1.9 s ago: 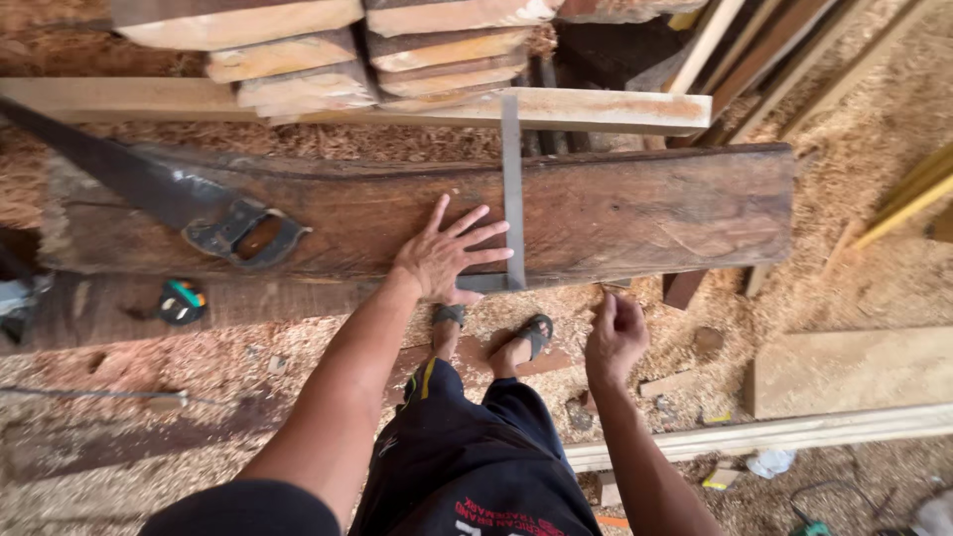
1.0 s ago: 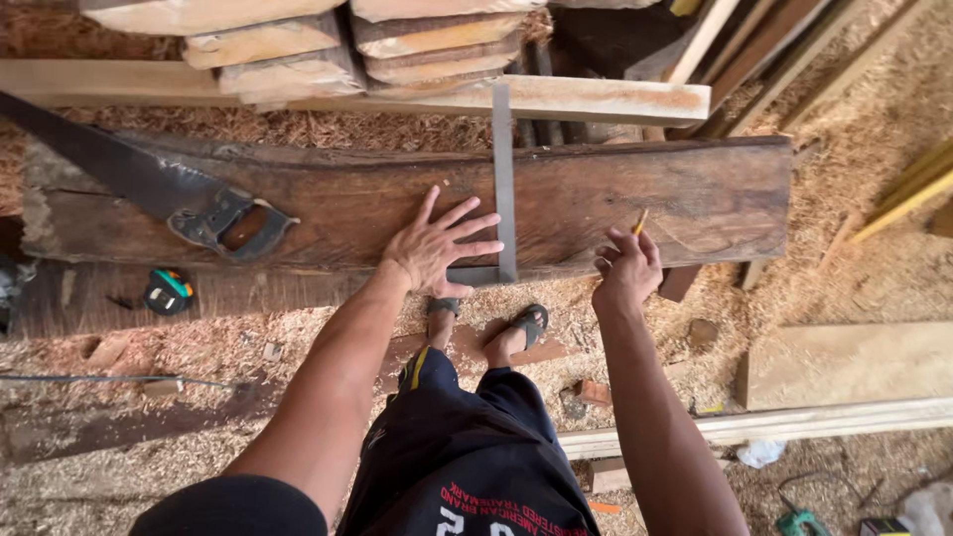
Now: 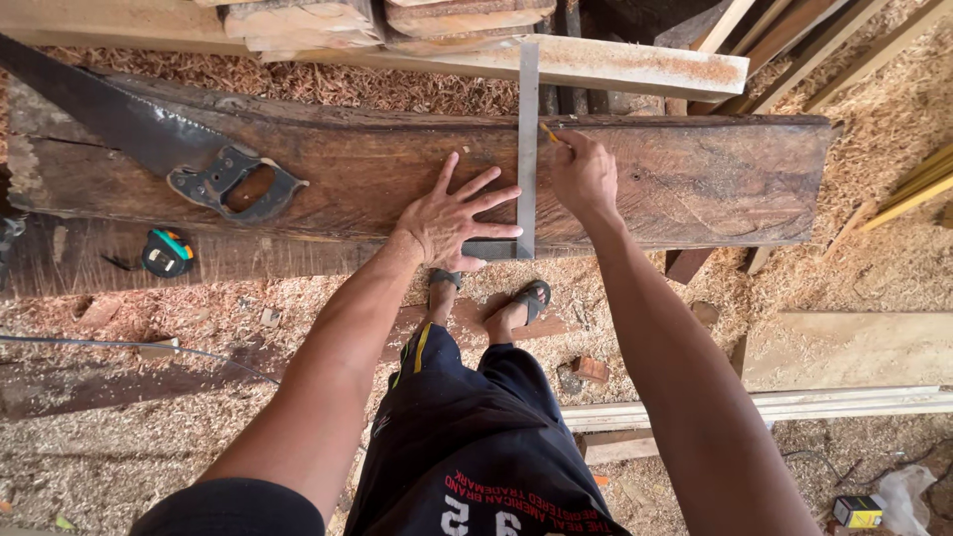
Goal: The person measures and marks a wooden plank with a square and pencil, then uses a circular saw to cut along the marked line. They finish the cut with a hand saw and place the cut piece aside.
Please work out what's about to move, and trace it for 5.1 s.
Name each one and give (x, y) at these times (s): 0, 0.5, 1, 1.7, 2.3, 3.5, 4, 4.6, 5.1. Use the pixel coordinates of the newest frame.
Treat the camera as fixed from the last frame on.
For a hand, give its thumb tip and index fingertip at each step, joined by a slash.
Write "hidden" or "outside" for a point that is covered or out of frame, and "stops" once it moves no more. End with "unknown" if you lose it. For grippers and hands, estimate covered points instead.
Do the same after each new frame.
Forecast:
metal try square: (527, 167) (533, 172) (532, 178) (530, 181) (519, 169) (571, 57) hidden hidden hidden
yellow pencil: (552, 136) (549, 152) hidden hidden hidden (645, 79) outside outside outside
left hand: (482, 273)/(517, 233) (487, 278)/(520, 238) (489, 282)/(521, 238) (497, 277)/(529, 234) (476, 264)/(515, 225) (475, 183)/(482, 157) outside outside outside
right hand: (571, 148)/(557, 139) (562, 151)/(561, 177) (594, 188)/(591, 204) (576, 265)/(569, 274) (552, 150)/(543, 152) (640, 102)/(628, 104) outside outside outside

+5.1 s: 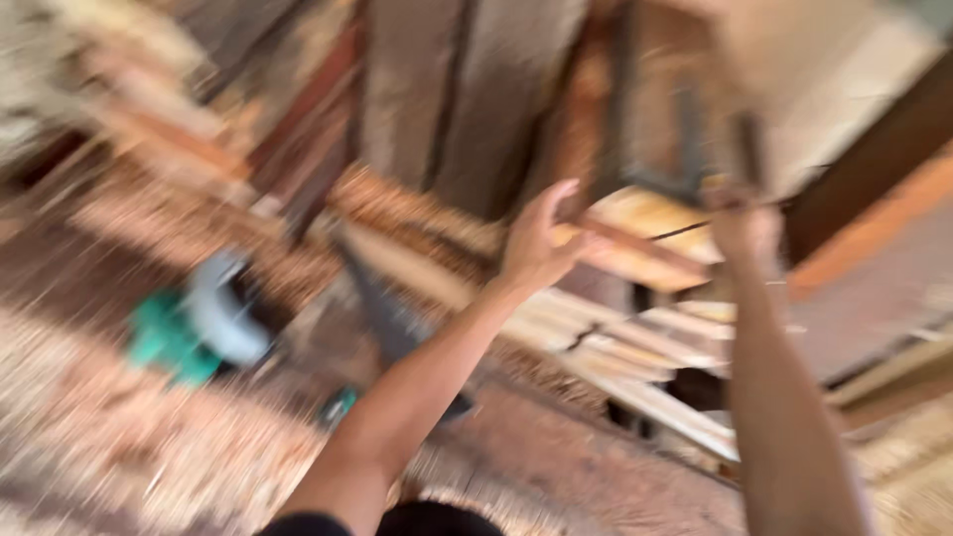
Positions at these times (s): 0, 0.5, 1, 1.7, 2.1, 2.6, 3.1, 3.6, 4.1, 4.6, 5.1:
hand saw: (390, 320) (390, 320) (397, 325) (443, 282) (651, 153) (703, 96) (671, 104) (646, 148) stops
black and green tape measure: (338, 405) (338, 405) (342, 384) (347, 351) (520, 218) (584, 171) (586, 152) (575, 154) (575, 154) (575, 154) hidden
left hand: (590, 236)/(572, 184) (407, 325)/(395, 300) (372, 412)/(356, 373) (359, 363)/(345, 331) (542, 240)/(516, 194) (594, 186)/(588, 148) (592, 172)/(599, 129) (568, 191)/(563, 152) (591, 428)/(601, 387) outside/(628, 456) (611, 526)/(631, 439)
right hand: (710, 182)/(719, 181) (501, 326)/(512, 305) (422, 418)/(433, 393) (492, 352)/(486, 359) (638, 263)/(642, 287) (741, 137)/(718, 158) (703, 135)/(694, 136) (723, 163)/(719, 161) (667, 427)/(662, 420) outside/(661, 534) outside

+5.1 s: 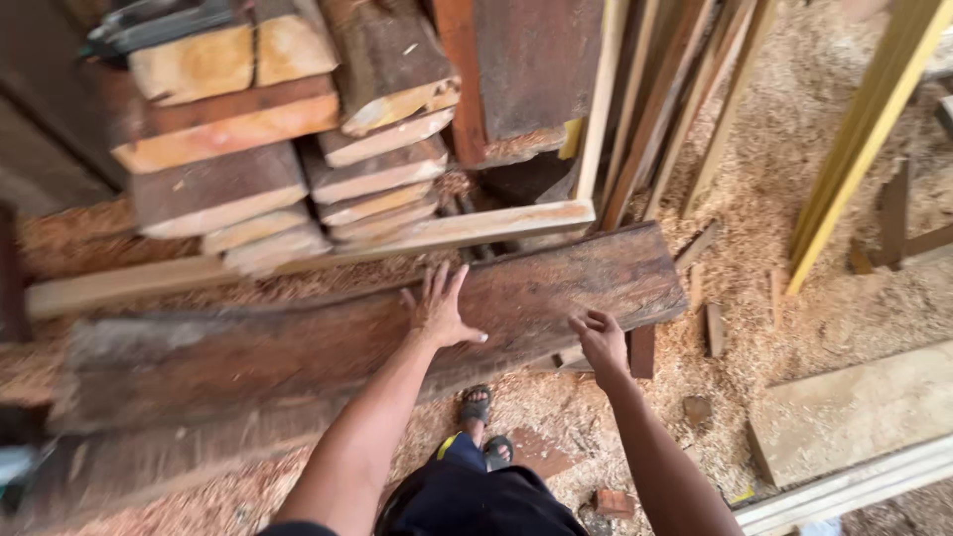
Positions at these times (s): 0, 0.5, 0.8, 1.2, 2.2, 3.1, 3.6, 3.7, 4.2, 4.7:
long dark wooden plank: (387, 331) (387, 331) (377, 339) (410, 333) (528, 311) (535, 305) (565, 300) (563, 305) (559, 298) (556, 289)
left hand: (482, 342)/(460, 265) (528, 333)/(502, 263) (571, 329)/(537, 262) (607, 322)/(560, 264) (560, 316)/(507, 265) (588, 310)/(532, 257) (621, 299)/(565, 248) (621, 303)/(567, 251) (540, 344)/(490, 304) (541, 350)/(499, 310)
right hand: (571, 319)/(591, 313) (605, 300)/(621, 270) (631, 278)/(671, 245) (626, 273)/(631, 279) (748, 243)/(745, 252) (700, 268)/(685, 284) (740, 255)/(716, 271) (741, 258)/(718, 277) (718, 270)/(694, 285) (697, 280)/(682, 299)

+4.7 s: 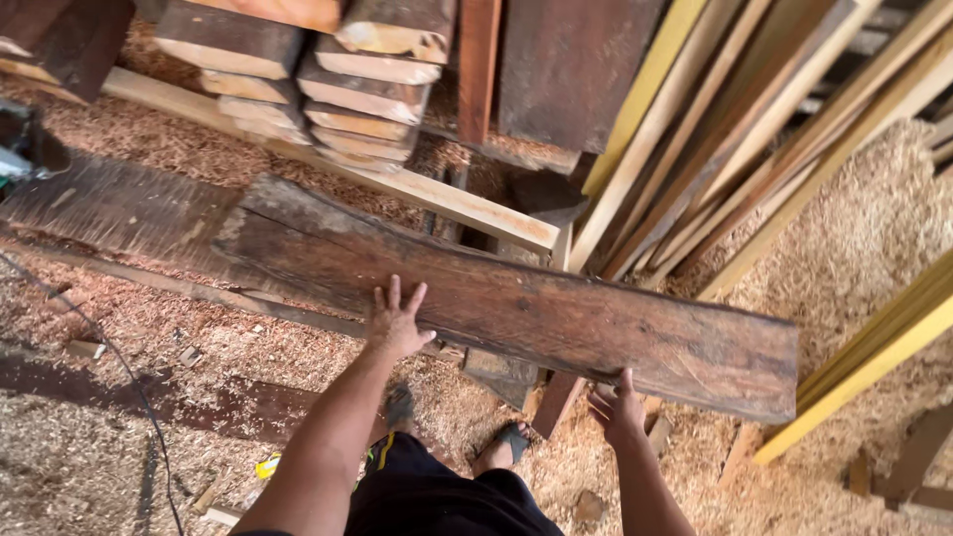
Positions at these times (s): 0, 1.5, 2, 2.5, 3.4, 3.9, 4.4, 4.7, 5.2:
green circular saw: (18, 149) (18, 149) (18, 149) (37, 167) (102, 199) (330, 341) (474, 448) (507, 455) (507, 422)
left hand: (436, 335)/(422, 280) (92, 191)/(62, 169) outside outside outside/(7, 134) (274, 268)/(301, 239) (490, 302)/(495, 271) (514, 330)/(519, 287) (506, 326)/(511, 283)
right hand: (627, 366)/(610, 380) (163, 180)/(166, 184) (40, 165)/(55, 171) outside/(44, 165) (66, 222)/(103, 202) (289, 351)/(329, 331) (453, 455)/(467, 452) (525, 477)/(503, 465) (517, 440)/(497, 433)

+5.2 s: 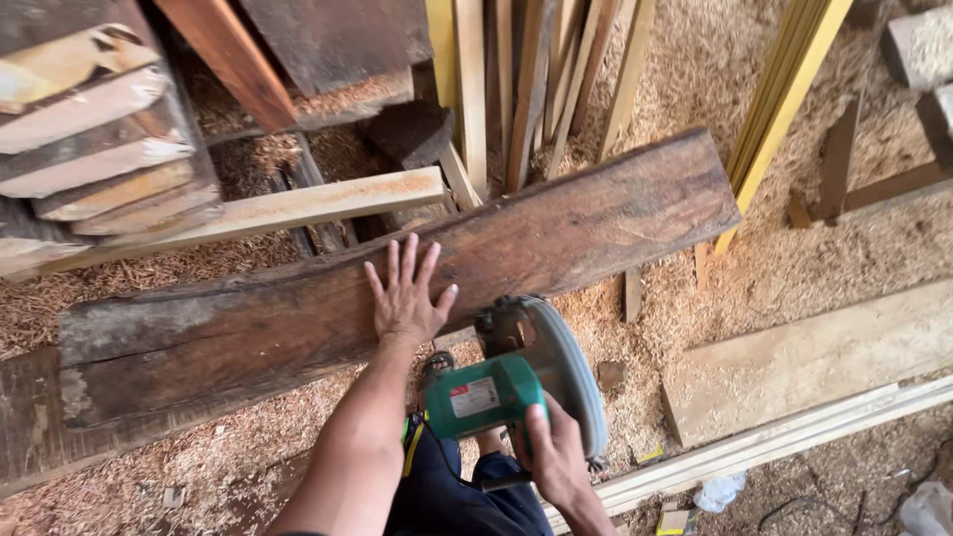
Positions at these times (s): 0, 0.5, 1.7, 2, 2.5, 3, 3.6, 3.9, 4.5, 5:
green circular saw: (514, 390) (512, 372) (520, 370) (523, 372) (524, 371) (525, 374) (522, 367) (522, 365) (520, 361) (520, 356)
left hand: (455, 288)/(433, 243) (454, 317)/(422, 250) (437, 311)/(412, 246) (437, 309)/(412, 245) (435, 310)/(411, 245) (434, 306)/(409, 243) (430, 297)/(411, 241) (429, 295)/(410, 241) (430, 291)/(411, 239) (419, 284)/(412, 241)
right hand: (534, 402)/(511, 401) (469, 399)/(471, 390) (457, 369)/(463, 384) (458, 368)/(464, 388) (464, 376)/(458, 393) (463, 379)/(457, 386) (459, 376)/(452, 376) (459, 374)/(454, 378) (459, 365)/(450, 363) (458, 362)/(451, 360)

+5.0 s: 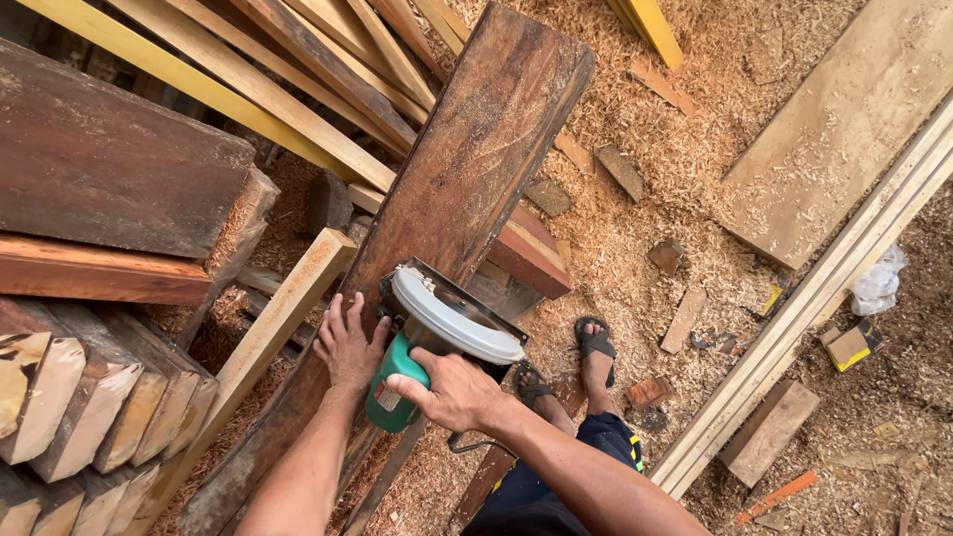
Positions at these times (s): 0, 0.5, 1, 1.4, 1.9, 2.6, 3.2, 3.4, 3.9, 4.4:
green circular saw: (441, 337) (436, 334) (434, 331) (431, 327) (427, 323) (418, 317) (405, 306) (401, 307) stops
left hand: (388, 321)/(358, 293) (388, 322)/(353, 293) (384, 320)/(332, 290) (380, 317)/(333, 290) (375, 313)/(334, 289) (373, 305)/(338, 287) (378, 292)/(348, 280) (379, 290)/(353, 281) (384, 278)/(364, 275) (359, 337)/(338, 332)
right hand: (388, 380)/(415, 374) (388, 376)/(415, 378) (384, 372)/(408, 370) (381, 368)/(407, 371) (377, 364)/(403, 363) (381, 356)/(403, 353) (394, 345)/(414, 345) (400, 339)/(419, 340) (402, 321)/(420, 332) (410, 322)/(412, 320)

